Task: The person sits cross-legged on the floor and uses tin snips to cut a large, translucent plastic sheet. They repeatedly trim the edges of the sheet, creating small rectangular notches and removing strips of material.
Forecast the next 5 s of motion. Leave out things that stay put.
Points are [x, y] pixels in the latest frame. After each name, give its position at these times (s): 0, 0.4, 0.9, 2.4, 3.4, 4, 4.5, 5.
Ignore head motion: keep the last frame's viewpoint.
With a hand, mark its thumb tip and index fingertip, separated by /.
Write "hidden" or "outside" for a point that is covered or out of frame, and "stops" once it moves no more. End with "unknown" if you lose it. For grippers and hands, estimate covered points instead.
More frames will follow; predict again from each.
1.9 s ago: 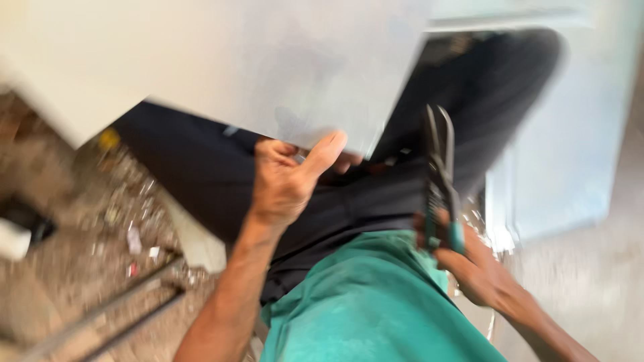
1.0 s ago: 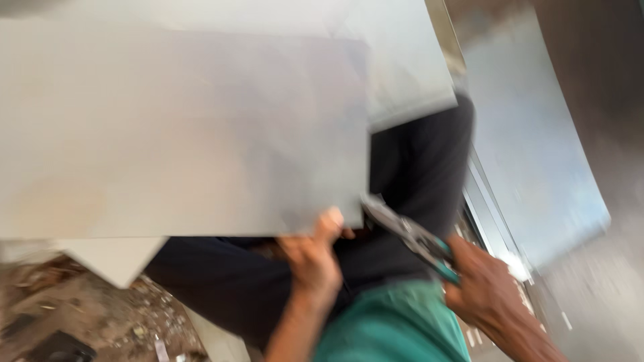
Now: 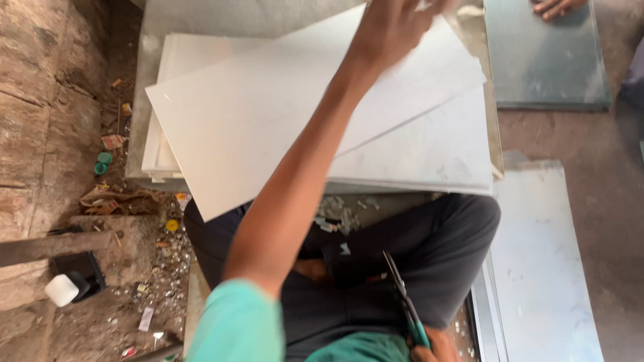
tin snips with green handles: [404, 300] [415, 273] [346, 229] [403, 275] [399, 280] [416, 270] [414, 267] [378, 271]
large grey rectangular sheet: [292, 111] [332, 98] [304, 127] [349, 142] [333, 158] [323, 162] [319, 161] [328, 157]
left hand: [439, 25]/[428, 3] [224, 180]/[218, 177] [244, 219]/[241, 209] [310, 197]/[319, 191] [316, 152]/[324, 169] [399, 195]/[398, 192] [397, 189]/[396, 187] [300, 218]/[292, 207]
right hand: [420, 346]/[414, 334] [420, 320]/[412, 318] [376, 260]/[355, 246] [422, 330]/[400, 304] [407, 321]/[394, 308] [416, 321]/[401, 295] [410, 322]/[401, 312] [402, 325]/[374, 291]

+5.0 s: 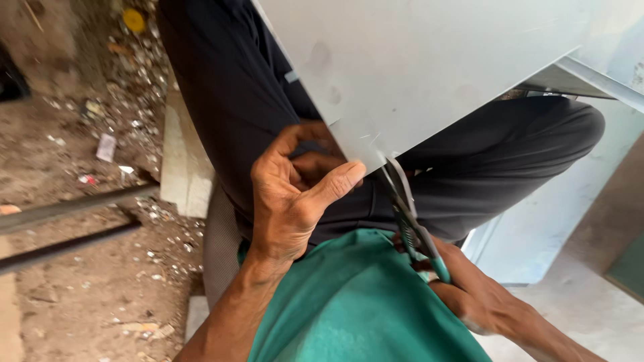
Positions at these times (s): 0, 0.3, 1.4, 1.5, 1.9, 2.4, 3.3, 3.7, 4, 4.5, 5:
tin snips with green handles: [411, 221] [401, 218] [398, 209] [414, 222] [460, 205] [474, 195] [435, 203] [433, 196] [422, 213] [445, 225] [448, 226]
large grey rectangular sheet: [413, 55] [404, 61] [407, 52] [405, 43] outside [466, 30] [417, 10] [416, 13] [396, 10] [406, 59] [386, 15]
left hand: [354, 170]/[338, 141] [353, 169]/[318, 140] [329, 154]/[307, 135] [338, 154]/[327, 137] [473, 122]/[472, 105] [519, 156]/[518, 147] [481, 142]/[473, 128] [482, 144]/[472, 129] [478, 134]/[467, 124] [415, 184]/[409, 162] [373, 148]/[362, 152]
right hand: [435, 297]/[397, 238] [423, 291]/[385, 232] [428, 266]/[421, 251] [433, 273]/[427, 261] [437, 263]/[428, 226] [447, 250]/[437, 215] [425, 271]/[408, 218] [418, 253]/[407, 238] [421, 279]/[405, 241] [483, 291]/[450, 246] [472, 273]/[460, 261]

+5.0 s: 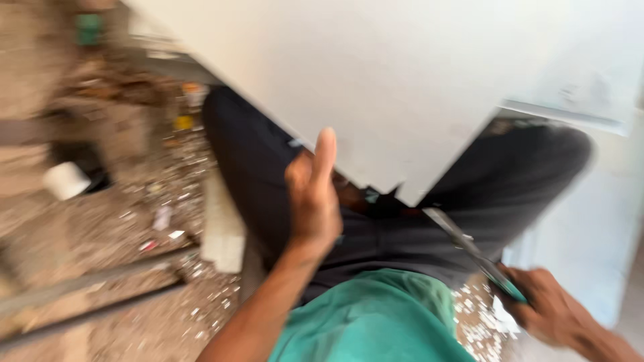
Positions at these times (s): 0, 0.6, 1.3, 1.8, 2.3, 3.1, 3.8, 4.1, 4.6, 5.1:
tin snips with green handles: [471, 251] [433, 227] [430, 231] [431, 227] [448, 233] [428, 223] [469, 239] [472, 239] [447, 283] [412, 238]
large grey rectangular sheet: [352, 75] [466, 66] [426, 99] [418, 110] [361, 102] [325, 90] [438, 92] [454, 94] [374, 89] [360, 96]
left hand: [359, 171]/[354, 177] [407, 135]/[391, 111] [377, 174]/[374, 143] [341, 127]/[347, 120] [442, 168]/[447, 165] [402, 167]/[398, 167] [492, 178]/[498, 174] [503, 187]/[511, 188] [380, 150]/[382, 157] [348, 196]/[342, 177]
right hand: [504, 299]/[490, 287] [458, 289]/[441, 267] [452, 300]/[424, 269] [456, 286]/[447, 278] [448, 300]/[426, 246] [470, 265]/[466, 253] [440, 292]/[430, 257] [444, 289]/[437, 272] [458, 334]/[436, 290] [449, 307]/[414, 253]

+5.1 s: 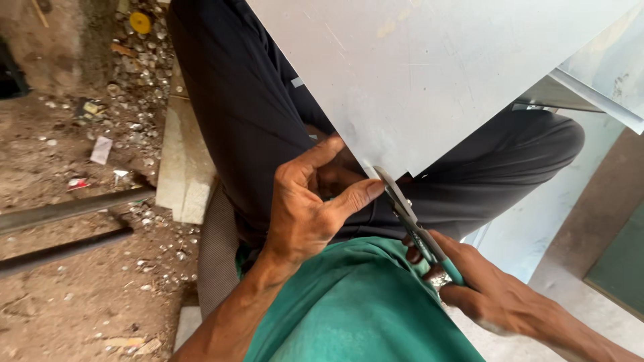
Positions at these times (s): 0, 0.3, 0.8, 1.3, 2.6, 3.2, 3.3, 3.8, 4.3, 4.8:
tin snips with green handles: [415, 227] [435, 226] [472, 265] [446, 252] [414, 241] [406, 207] [411, 194] [422, 191] [409, 195] [412, 153]
large grey rectangular sheet: [418, 65] [437, 72] [444, 93] [459, 67] [587, 77] outside hidden hidden hidden hidden
left hand: [380, 185]/[374, 162] [392, 185]/[389, 152] [462, 224]/[475, 223] [457, 205]/[451, 206] [424, 219]/[415, 175] outside outside outside [319, 112]/[322, 102] [318, 107]/[271, 101]
right hand: [449, 302]/[412, 242] [477, 293]/[446, 267] [480, 320]/[468, 290] [451, 303]/[449, 306] [435, 280]/[430, 272] [417, 256]/[417, 234] [421, 247]/[421, 228] [431, 244]/[423, 234] [428, 263]/[397, 227] [459, 200]/[433, 172]

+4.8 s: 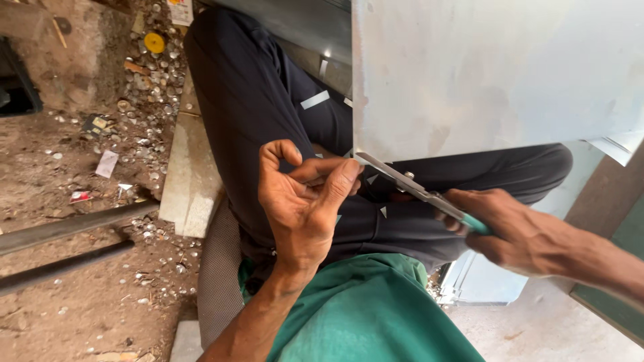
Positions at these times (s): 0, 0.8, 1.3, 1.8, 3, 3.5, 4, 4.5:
tin snips with green handles: [423, 194] [436, 242] [443, 224] [443, 218] [436, 268] [445, 228] [442, 225] [489, 240]
large grey rectangular sheet: [493, 72] [468, 89] [520, 133] [511, 131] [448, 107] [456, 120] [455, 123] [456, 93]
left hand: [350, 166]/[305, 158] [456, 163]/[455, 176] [435, 162]/[437, 157] [447, 72]/[414, 103] [484, 157]/[475, 163] [433, 194]/[424, 147] [426, 200]/[418, 160] [464, 161]/[446, 156]
right hand: [470, 241]/[443, 212] [440, 281]/[435, 281] [457, 289]/[440, 263] [467, 269]/[459, 273] [441, 312]/[435, 306] [472, 295]/[432, 239] [468, 281]/[453, 267] [467, 292]/[452, 269]

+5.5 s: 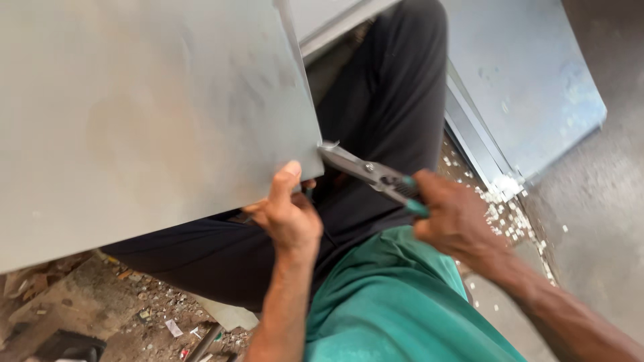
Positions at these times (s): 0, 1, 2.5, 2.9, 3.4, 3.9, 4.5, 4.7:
tin snips with green handles: [374, 177] [368, 174] [362, 180] [359, 177] [365, 174] [357, 160] [377, 158] [366, 155]
large grey rectangular sheet: [151, 116] [142, 131] [166, 166] [182, 155] [190, 152] [169, 171] [137, 190] [134, 185]
left hand: [300, 145]/[295, 138] [132, 245]/[154, 227] [274, 154]/[279, 147] [288, 144]/[290, 135] [299, 147]/[302, 142] [282, 165]/[286, 161] [216, 231]/[212, 232] [216, 237]/[201, 228]
right hand: [423, 213]/[418, 201] [400, 224]/[386, 219] [388, 250]/[352, 212] [384, 244]/[348, 200] [375, 222]/[361, 213] [368, 209]/[357, 197] [422, 198]/[386, 185] [420, 203]/[371, 179]

